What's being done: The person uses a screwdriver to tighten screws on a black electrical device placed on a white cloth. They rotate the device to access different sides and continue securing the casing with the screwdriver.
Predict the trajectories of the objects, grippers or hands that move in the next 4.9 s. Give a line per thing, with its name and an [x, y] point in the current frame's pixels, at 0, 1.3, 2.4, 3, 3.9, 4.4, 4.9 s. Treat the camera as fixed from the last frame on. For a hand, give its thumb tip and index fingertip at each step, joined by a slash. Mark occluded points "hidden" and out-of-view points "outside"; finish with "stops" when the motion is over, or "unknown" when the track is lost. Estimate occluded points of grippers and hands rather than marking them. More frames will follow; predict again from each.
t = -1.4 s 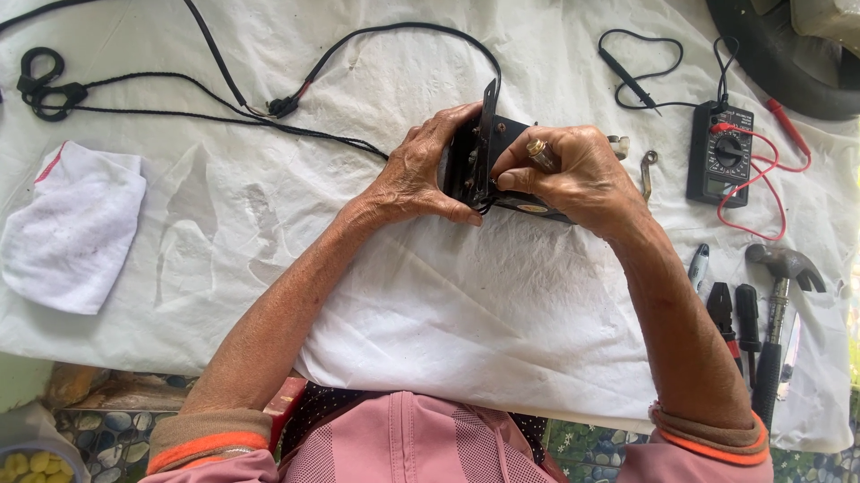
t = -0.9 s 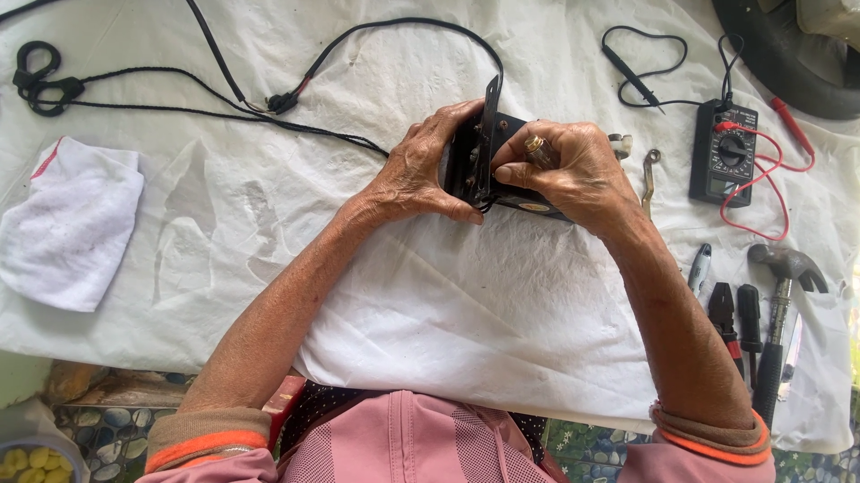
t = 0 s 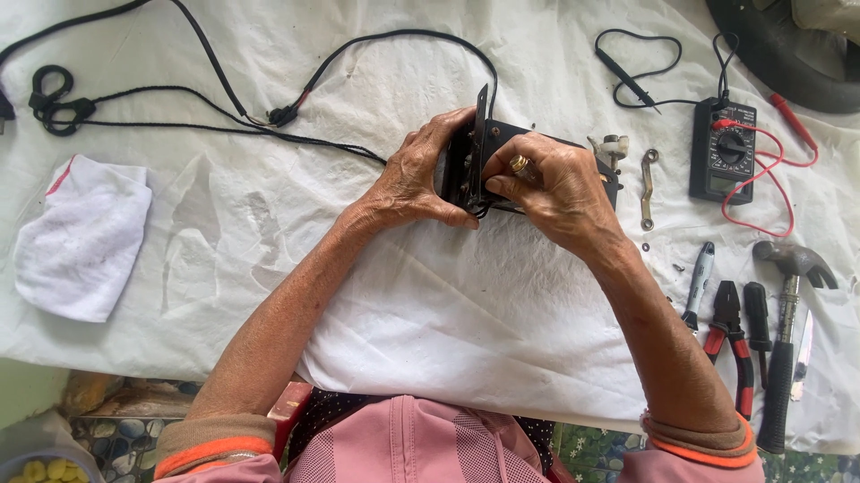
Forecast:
clear tester screwdriver with gold cap: [525, 170] [529, 181] [595, 149] [602, 139] [586, 143] stops
right hand: [486, 184]/[490, 174] [488, 180]/[490, 172] [604, 130]/[595, 129] [572, 153]/[596, 127] [549, 138]/[591, 134] stops

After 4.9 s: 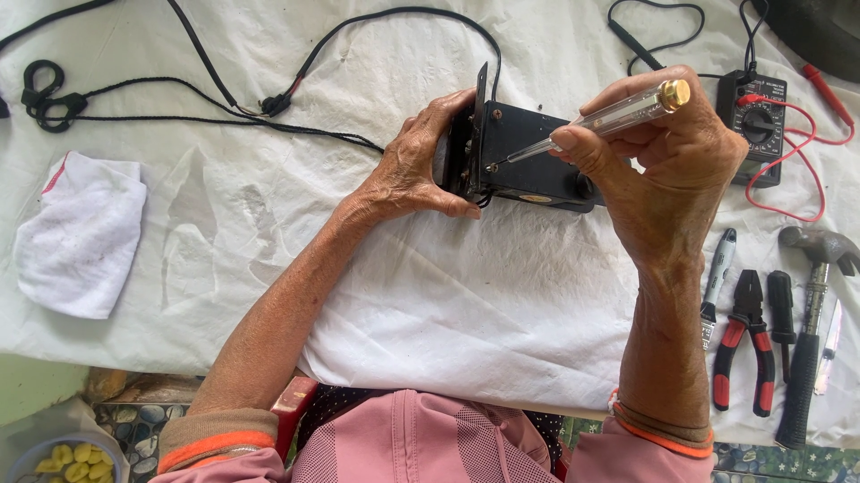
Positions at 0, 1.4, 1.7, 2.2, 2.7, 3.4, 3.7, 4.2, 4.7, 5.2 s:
clear tester screwdriver with gold cap: [593, 129] [562, 125] [541, 231] [504, 238] [520, 139] [513, 138] [509, 154] [515, 148] [512, 152] [509, 158]
small casing screw: [492, 166] hidden [494, 239] stops
right hand: [551, 123]/[599, 114] [560, 141]/[542, 126] [522, 241]/[542, 237] [494, 247]/[517, 242] [494, 172]/[496, 170] [482, 163]/[499, 157] [479, 165]/[497, 156] [490, 168]/[507, 155] [485, 167]/[513, 159] [484, 163]/[497, 154]

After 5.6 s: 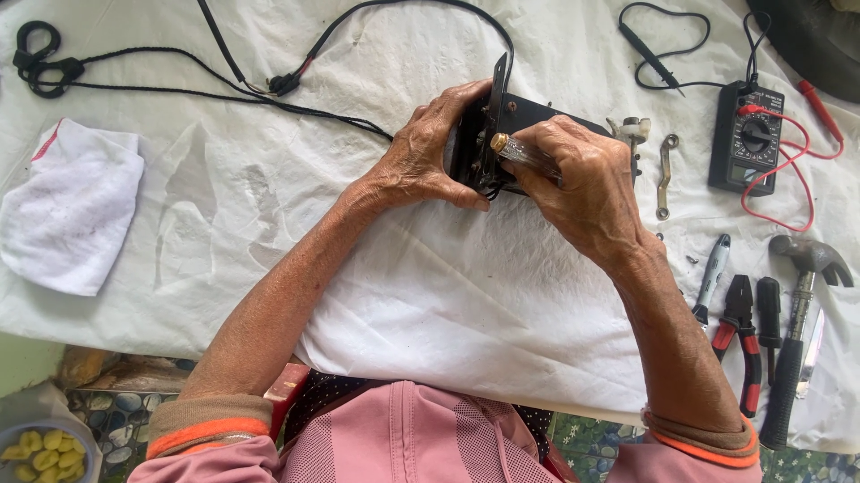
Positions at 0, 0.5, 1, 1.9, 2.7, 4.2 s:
clear tester screwdriver with gold cap: [525, 156] [531, 162] [530, 161] [522, 160] [625, 119] [611, 135]
small casing screw: [505, 232] [505, 232] [505, 232] [505, 232] [505, 232] [505, 157]
right hand: [508, 160]/[517, 150] [496, 173]/[517, 145] [503, 162]/[523, 153] [505, 157]/[516, 156] [630, 100]/[660, 85] [581, 103]/[660, 111]

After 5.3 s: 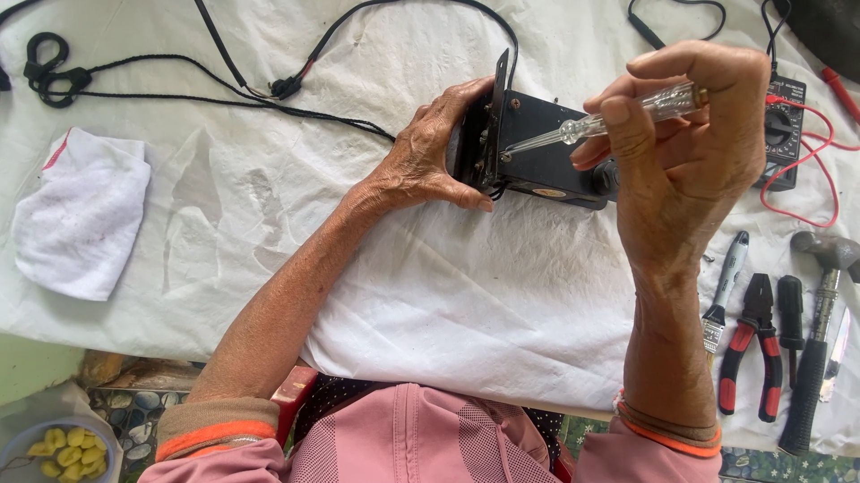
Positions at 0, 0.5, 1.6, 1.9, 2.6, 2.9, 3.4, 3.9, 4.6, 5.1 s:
clear tester screwdriver with gold cap: [605, 122] [627, 120] [603, 130] [598, 131] [595, 123] [578, 118] [594, 124] [587, 121] [593, 120] [588, 111]
right hand: [616, 86]/[652, 72] [638, 109]/[683, 86] [624, 114]/[645, 96] [612, 125]/[637, 97] [638, 112]/[637, 79] [561, 87]/[604, 85] [610, 130]/[601, 85] [582, 86]/[619, 83] [625, 81]/[627, 79] [594, 83]/[622, 71]

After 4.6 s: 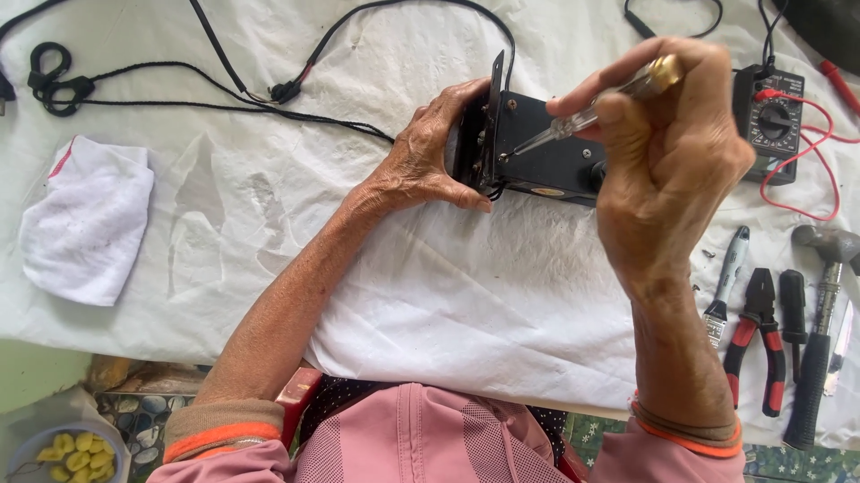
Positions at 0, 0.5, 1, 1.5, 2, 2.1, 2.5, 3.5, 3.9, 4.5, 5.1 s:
clear tester screwdriver with gold cap: [589, 115] [584, 107] [587, 102] [578, 109] [576, 119] [572, 116] [583, 96] outside hidden hidden [782, 361]
black metal electrical device: [540, 146] [542, 148] [544, 146] [545, 148] [539, 148] [543, 149] [544, 149] [541, 155] [523, 154] [521, 156] [534, 152]
black-handled screwdriver: [793, 314] [793, 314] [793, 314] [793, 314] [793, 314] [793, 314] [793, 314] [793, 314] [793, 314] [793, 314] [811, 320]
left hand: [492, 210]/[488, 79] [492, 209]/[487, 79] [492, 209]/[488, 79] [492, 208]/[488, 79] [493, 210]/[488, 81] [493, 210]/[490, 81] [494, 211]/[488, 80] [486, 210]/[494, 91] [478, 214]/[486, 81] [473, 214]/[489, 88] [484, 214]/[499, 88]
right hand: [619, 76]/[623, 74] [589, 78]/[617, 66] [597, 74]/[620, 51] [579, 103]/[577, 68] [577, 88]/[589, 89] [552, 107]/[570, 87] [592, 70]/[595, 64] outside unknown

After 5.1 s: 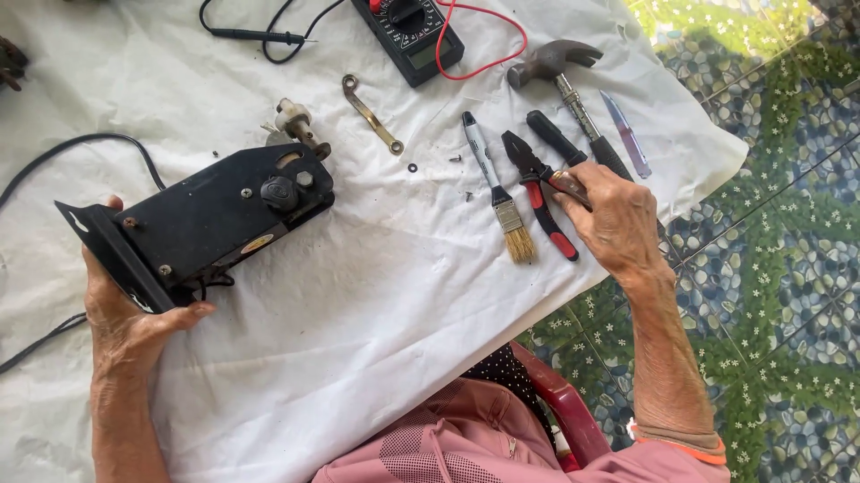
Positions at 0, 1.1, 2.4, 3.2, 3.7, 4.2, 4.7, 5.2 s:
clear tester screwdriver with gold cap: [572, 189] [560, 200] [613, 192] [590, 190] [513, 249] [537, 225] [470, 162] [478, 176]
red and black pliers: [540, 185] [539, 175] [557, 158] [527, 171] stops
right hand: [557, 198]/[566, 182] [525, 205]/[559, 173] [586, 183]/[597, 166] [560, 191]/[575, 194] [501, 241]/[515, 212] [518, 223]/[527, 196] [464, 168]/[467, 150] [468, 187]/[472, 174]

